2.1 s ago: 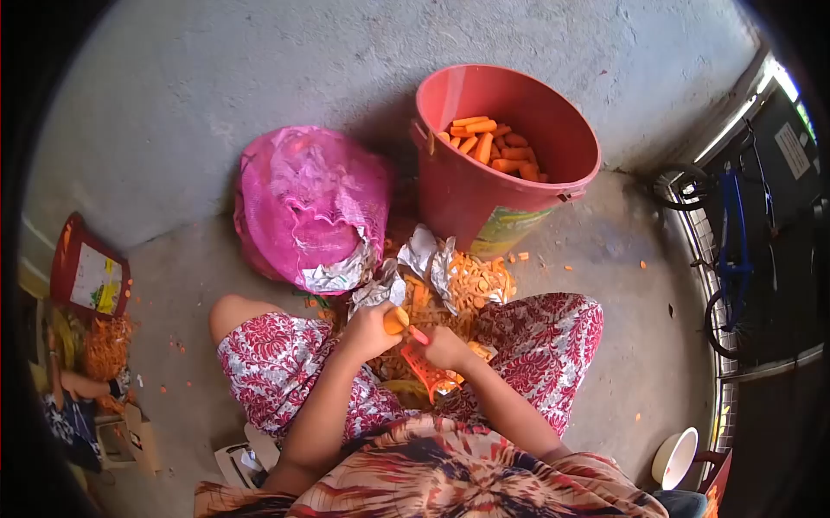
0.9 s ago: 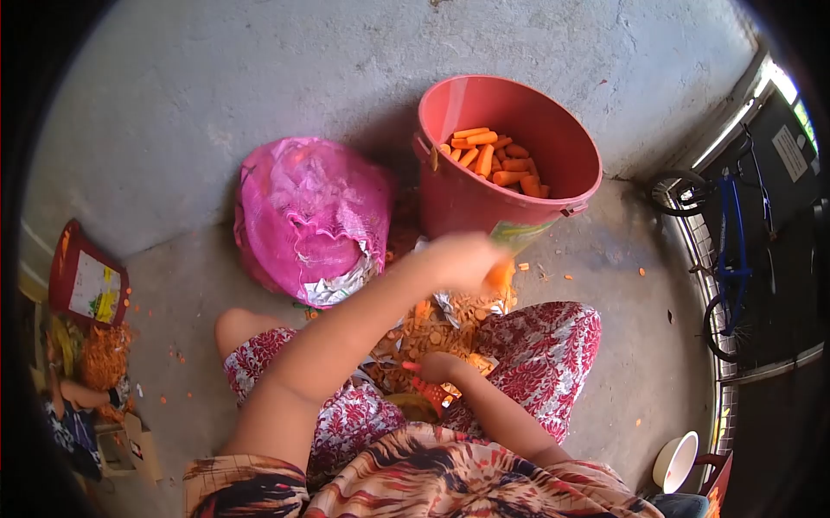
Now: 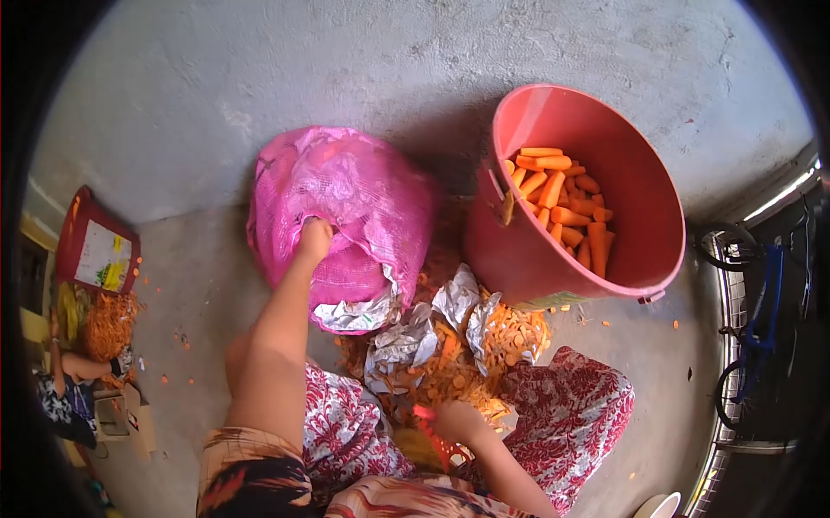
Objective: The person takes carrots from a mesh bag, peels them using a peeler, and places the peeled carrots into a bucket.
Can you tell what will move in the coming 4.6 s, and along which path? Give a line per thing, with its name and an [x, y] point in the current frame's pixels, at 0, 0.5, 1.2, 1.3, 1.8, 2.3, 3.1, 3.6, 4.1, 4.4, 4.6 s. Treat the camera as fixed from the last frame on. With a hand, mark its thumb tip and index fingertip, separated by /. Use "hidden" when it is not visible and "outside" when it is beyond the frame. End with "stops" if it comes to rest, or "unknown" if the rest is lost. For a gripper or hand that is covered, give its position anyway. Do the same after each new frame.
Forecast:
large thick carrot: hidden hidden hidden hidden hidden hidden [430, 389] [455, 449] [449, 456] [454, 456] [452, 464]
orange peeler with grater: [444, 447] [431, 441] [427, 441] [426, 441] [425, 440] [423, 442] [504, 401] [517, 444] [490, 459] [479, 468] [485, 462]
red-handled knife: [421, 412] [408, 410] [405, 411] [405, 411] [404, 409] [401, 410] [565, 372] [593, 422] [565, 437] [558, 442] [564, 434]
left hand: [328, 231]/[328, 233] [331, 244]/[325, 236] [333, 250]/[322, 240] [335, 247]/[323, 243] [331, 246]/[326, 244] [312, 206]/[305, 203] [417, 355]/[447, 370] [446, 440]/[461, 418] [443, 441]/[476, 435] [449, 442]/[480, 436] [454, 446]/[483, 443]

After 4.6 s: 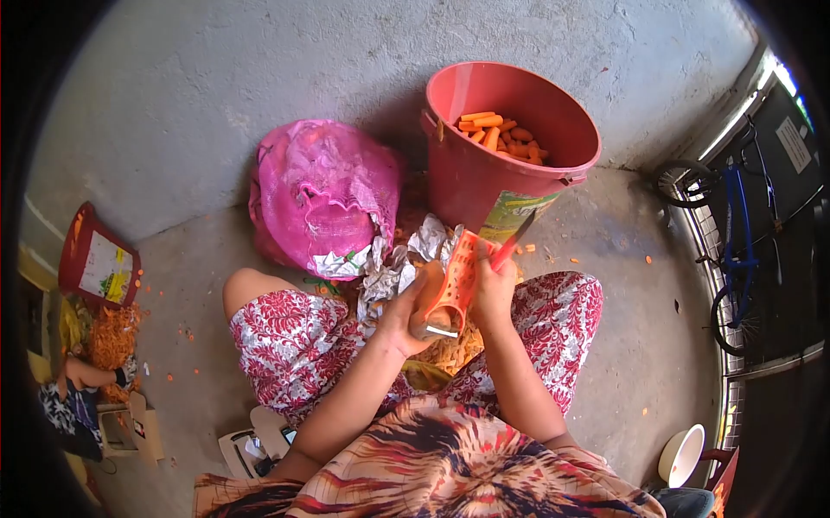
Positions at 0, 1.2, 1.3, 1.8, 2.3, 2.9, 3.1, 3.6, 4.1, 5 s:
large thick carrot: [428, 297] [431, 313] [436, 318] [415, 312] [430, 327] [426, 336] [433, 330] [428, 324] [431, 320] [437, 334]
orange peeler with grater: [454, 285] [442, 285] [441, 287] [477, 257] [468, 256] [440, 289] [501, 232] [439, 287] [477, 247] [501, 231]
red-handled knife: [510, 243] [491, 241] [487, 242] [524, 220] [505, 234] [477, 256] [539, 221] [487, 244] [519, 225] [539, 215]
left hand: [424, 271]/[450, 273] [424, 282]/[445, 284] [425, 283]/[445, 285] [403, 290]/[430, 303] [423, 296]/[446, 312] [421, 289]/[447, 305] [428, 303]/[447, 320] [420, 283]/[441, 283] [421, 290]/[442, 298] [429, 304]/[449, 315]
right hand: [480, 242]/[468, 247] [463, 237]/[457, 256] [460, 240]/[454, 258] [500, 222]/[491, 228] [489, 227]/[483, 229] [460, 247]/[460, 259] [526, 210]/[520, 215] [458, 244]/[454, 260] [499, 217]/[492, 225] [526, 209]/[521, 217]

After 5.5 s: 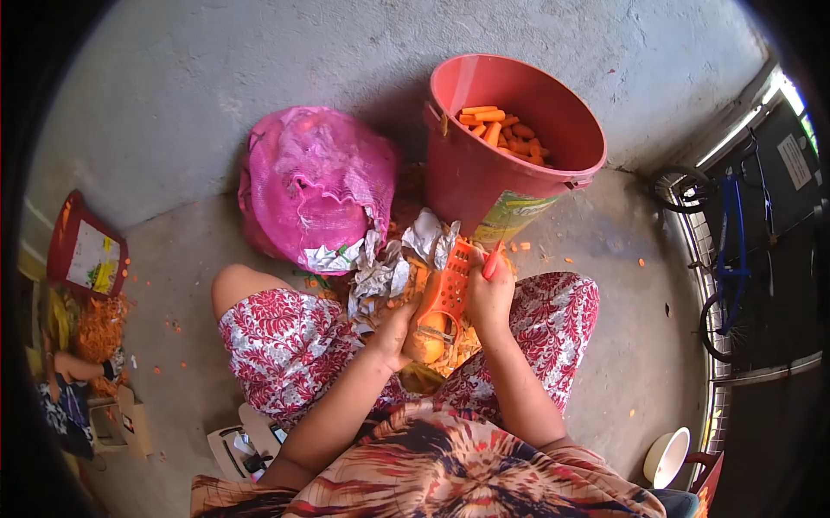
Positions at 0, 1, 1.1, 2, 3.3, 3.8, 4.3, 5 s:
orange peeler with grater: [447, 291] [453, 281] [497, 243] [444, 291] [447, 278] [476, 250] [508, 233] [469, 257]
red-handled knife: [493, 260] [494, 255] [536, 230] [482, 265] [485, 254] [516, 227] [546, 222] [516, 239]
left hand: [417, 292]/[446, 299] [425, 305]/[445, 313] [427, 311]/[448, 319] [422, 309]/[443, 313] [415, 301]/[436, 308] [416, 305]/[437, 316] [417, 304]/[439, 315] [411, 299]/[436, 308]
right hand: [474, 253]/[474, 266] [483, 247]/[479, 256] [522, 226]/[517, 228] [469, 259]/[470, 266] [469, 245]/[466, 254] [505, 220]/[499, 222] [534, 213]/[526, 212] [497, 228]/[495, 243]

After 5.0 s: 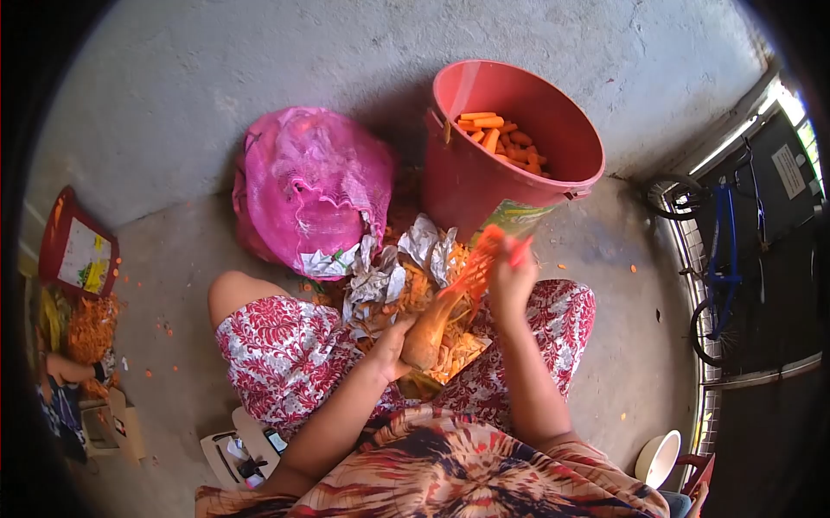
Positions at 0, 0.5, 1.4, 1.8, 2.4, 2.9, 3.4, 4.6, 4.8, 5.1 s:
orange peeler with grater: [473, 268] [493, 257] [483, 274] [465, 265] [502, 240] [443, 294] [444, 293] [492, 259] [500, 271] [479, 290]
red-handled knife: [520, 251] [536, 243] [540, 238] [506, 241] [539, 228] [481, 270] [484, 269] [529, 248] [544, 241] [507, 248]
left hand: [413, 309]/[438, 318] [416, 312]/[435, 317] [411, 305]/[436, 314] [414, 313]/[436, 319] [414, 319]/[430, 318] [415, 313]/[437, 323] [417, 312]/[437, 317] [422, 323]/[441, 337] [420, 319]/[436, 321] [422, 320]/[432, 304]
right hand: [502, 240]/[499, 255] [520, 234]/[514, 236] [503, 238]/[495, 241] [494, 237]/[490, 239] [528, 223]/[526, 225] [468, 259]/[465, 262] [472, 261]/[473, 272] [518, 238]/[511, 247] [524, 240]/[513, 245] [487, 252]/[478, 257]

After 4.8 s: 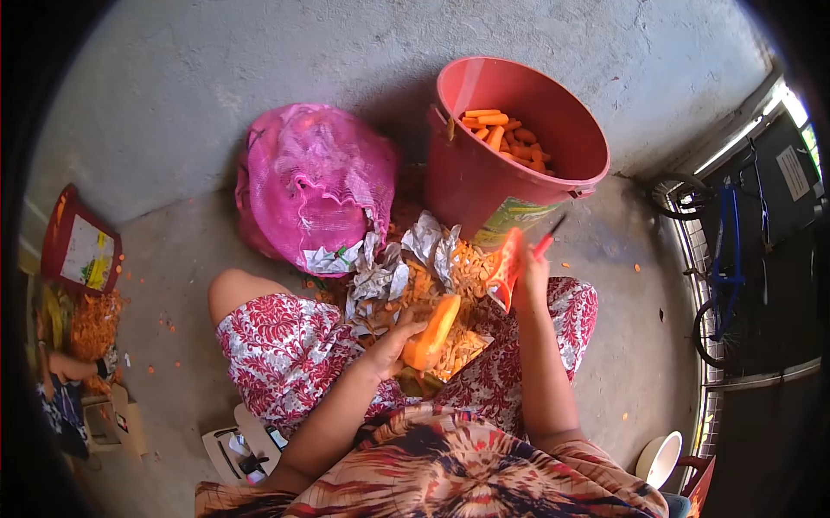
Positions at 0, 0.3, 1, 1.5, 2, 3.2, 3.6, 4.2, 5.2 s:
large thick carrot: [432, 333] [430, 322] [393, 308] [423, 327] [425, 340] [437, 329] [433, 327] [435, 319] [433, 313]
orange peeler with grater: [503, 269] [481, 288] [441, 338] [459, 283] [517, 253] [512, 254] [497, 255] [460, 274] [455, 271]
red-handled knife: [547, 240] [510, 247] [464, 280] [508, 259] [559, 245] [555, 246] [536, 246] [500, 251] [492, 242]
left hand: [422, 318]/[438, 320] [423, 319]/[434, 303] [394, 293]/[398, 281] [415, 301]/[437, 320] [413, 314]/[440, 334] [442, 355]/[436, 320] [437, 354]/[425, 321] [432, 344]/[419, 307] [430, 343]/[415, 307]
right hand: [527, 239]/[516, 243] [489, 251]/[480, 256] [442, 292]/[426, 301] [488, 251]/[477, 261] [540, 234]/[531, 236] [542, 233]/[531, 241] [524, 235]/[514, 235] [487, 243]/[482, 257] [478, 237]/[475, 253]

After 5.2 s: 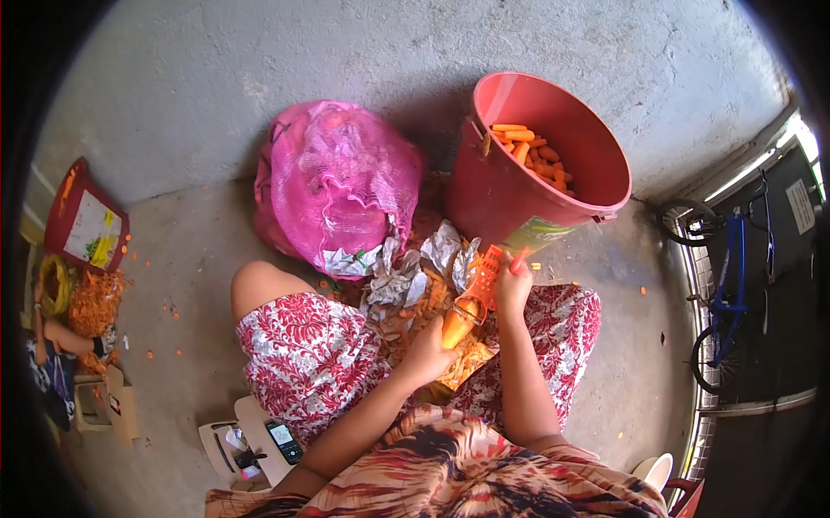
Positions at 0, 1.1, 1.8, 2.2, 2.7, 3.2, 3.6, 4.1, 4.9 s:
large thick carrot: [458, 324] [453, 324] [466, 336] [461, 335] [461, 332] [454, 335] [457, 338] stops
orange peeler with grater: [481, 284] [495, 282] [502, 283] [489, 287] [494, 290] [477, 300] [481, 299] [520, 275] [507, 274]
red-handled knife: [519, 259] [537, 263] [543, 265] [528, 263] [532, 268] [514, 285] [518, 279] [560, 261] [540, 258]
left hand: [454, 353]/[440, 316] [454, 348]/[439, 310] [463, 356]/[460, 321] [460, 358]/[461, 320] [463, 338]/[465, 325] [464, 357]/[461, 342] [461, 364]/[461, 347] [459, 361]/[459, 326] [455, 356]/[452, 325]
right hand: [507, 253]/[502, 268] [522, 255]/[510, 267] [525, 258]/[519, 262] [506, 261]/[497, 270] [514, 264]/[504, 268] [506, 274]/[503, 290] [509, 269]/[507, 277] [544, 258]/[536, 264] [532, 250]/[525, 257]

